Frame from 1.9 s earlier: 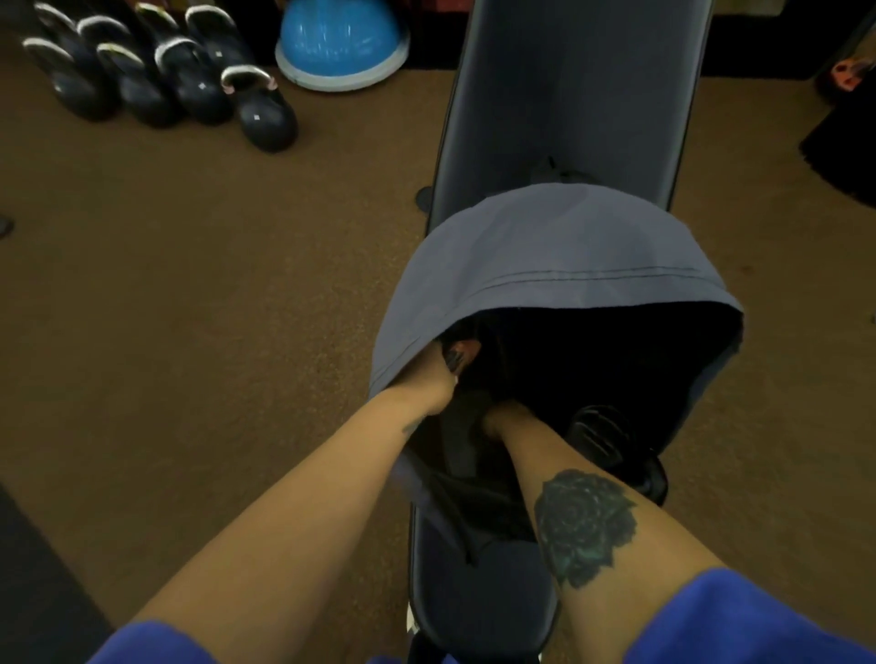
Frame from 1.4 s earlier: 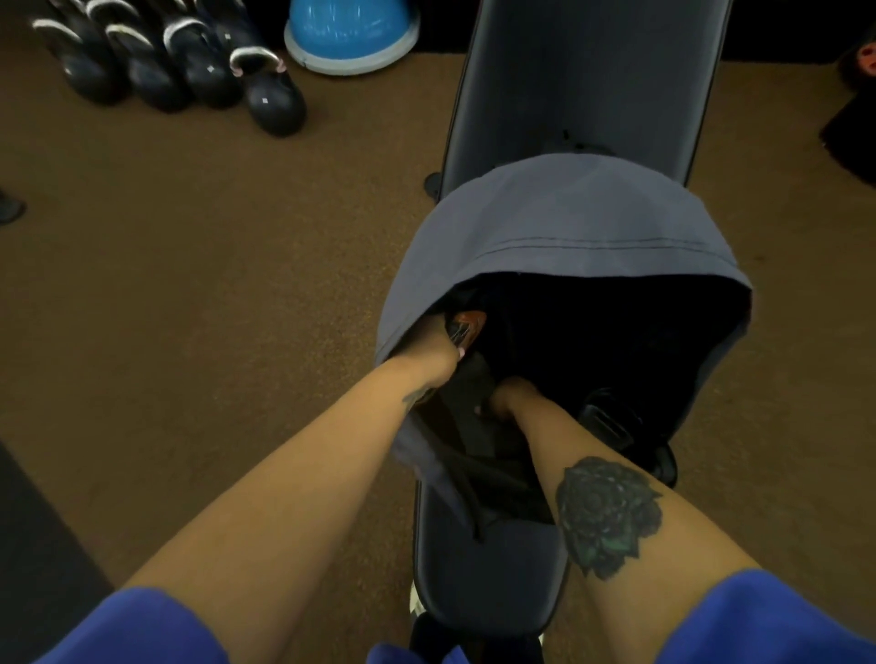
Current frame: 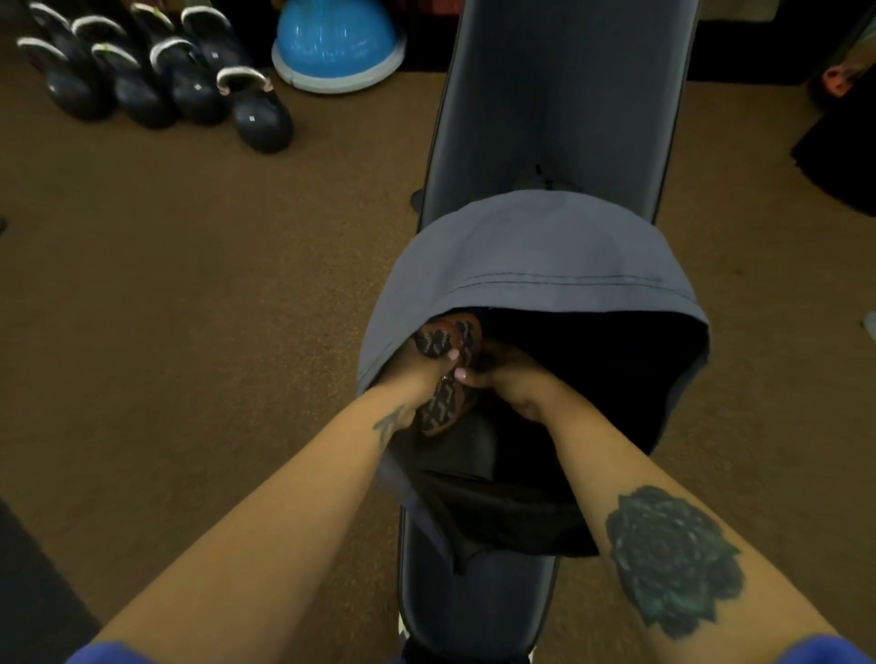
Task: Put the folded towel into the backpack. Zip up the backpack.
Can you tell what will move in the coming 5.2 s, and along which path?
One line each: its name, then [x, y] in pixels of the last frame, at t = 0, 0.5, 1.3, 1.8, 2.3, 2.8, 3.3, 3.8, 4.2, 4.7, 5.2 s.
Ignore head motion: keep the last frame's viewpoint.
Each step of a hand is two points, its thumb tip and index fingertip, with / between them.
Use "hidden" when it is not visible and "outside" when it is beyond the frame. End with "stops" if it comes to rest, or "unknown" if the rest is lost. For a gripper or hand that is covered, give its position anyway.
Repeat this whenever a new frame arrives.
gray-blue JanSport backpack: [534, 370] [546, 358] [533, 373] [536, 371] [525, 378] [521, 387] [517, 419] [535, 391] [529, 391] [525, 373] [523, 366]
brown patterned pouch: [446, 372] [449, 440] [461, 444] [461, 444] [461, 444] [461, 444] [461, 444] hidden hidden hidden hidden
dark bottle with round lid: hidden hidden [575, 464] [561, 431] [562, 440] [587, 448] [587, 448] hidden hidden hidden hidden
left hand: [463, 347]/[425, 329] [446, 377]/[426, 350] [443, 391]/[429, 355] [444, 402]/[432, 364] [449, 410]/[456, 378] [350, 465]/[328, 440] [435, 533]/[393, 516] [363, 453]/[413, 467] [338, 412]/[418, 445] [374, 425]/[364, 413] [362, 414]/[374, 414]
right hand: [450, 380]/[455, 349] [451, 437]/[454, 400] [533, 480]/[536, 405] [540, 454]/[538, 391] [518, 476]/[534, 387] [699, 461]/[702, 440] [627, 553]/[620, 550] [700, 398]/[702, 438] [466, 419]/[486, 398] [517, 365]/[533, 364] [545, 336]/[565, 316]

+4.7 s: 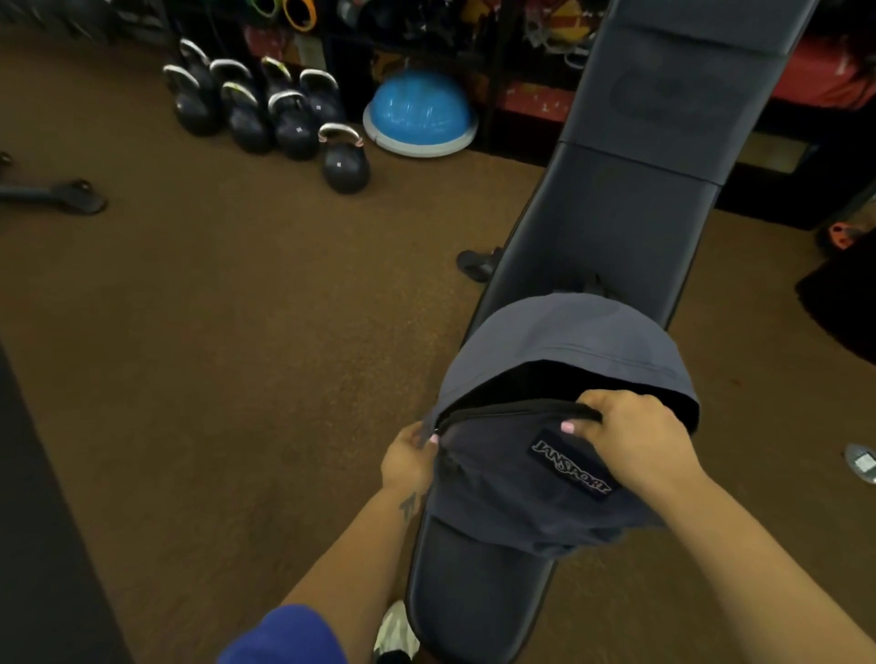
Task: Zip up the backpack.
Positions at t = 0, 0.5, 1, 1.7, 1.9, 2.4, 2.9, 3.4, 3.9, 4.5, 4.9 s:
left hand: [435, 438]/[424, 428] [424, 428]/[431, 431] [443, 417]/[455, 427] [462, 422]/[462, 428] [456, 419]/[436, 411] [426, 418]/[434, 417] [424, 422]/[423, 418] [419, 426]/[417, 417] [435, 434]/[430, 442] [474, 403]/[465, 369] [478, 370]/[475, 359]
right hand: [561, 413]/[571, 415] [580, 398]/[595, 388] [585, 397]/[596, 381] [600, 416]/[608, 399] [567, 426]/[567, 383] [441, 416]/[443, 401] [444, 422]/[442, 417] [429, 421]/[439, 426] [449, 429]/[452, 429] [489, 368]/[499, 376] [510, 351]/[519, 368]

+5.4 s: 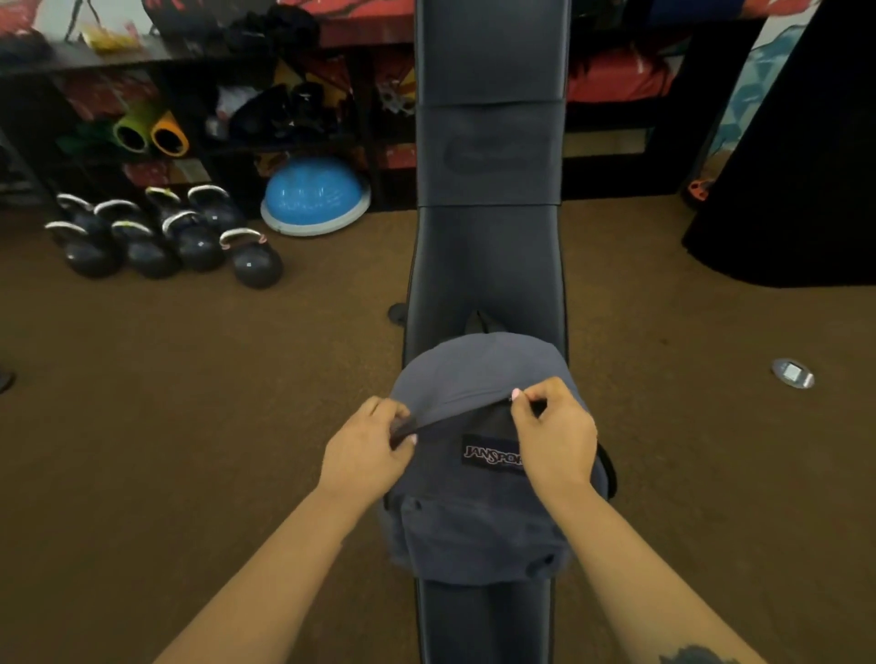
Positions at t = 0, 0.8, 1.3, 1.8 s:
left hand: [415, 433]/[408, 412] [482, 400]/[481, 391] [538, 419]/[539, 396] [526, 406]/[532, 400]
right hand: [518, 386]/[525, 404] [606, 430]/[603, 444] [605, 465]/[610, 474] [602, 503]/[605, 520]

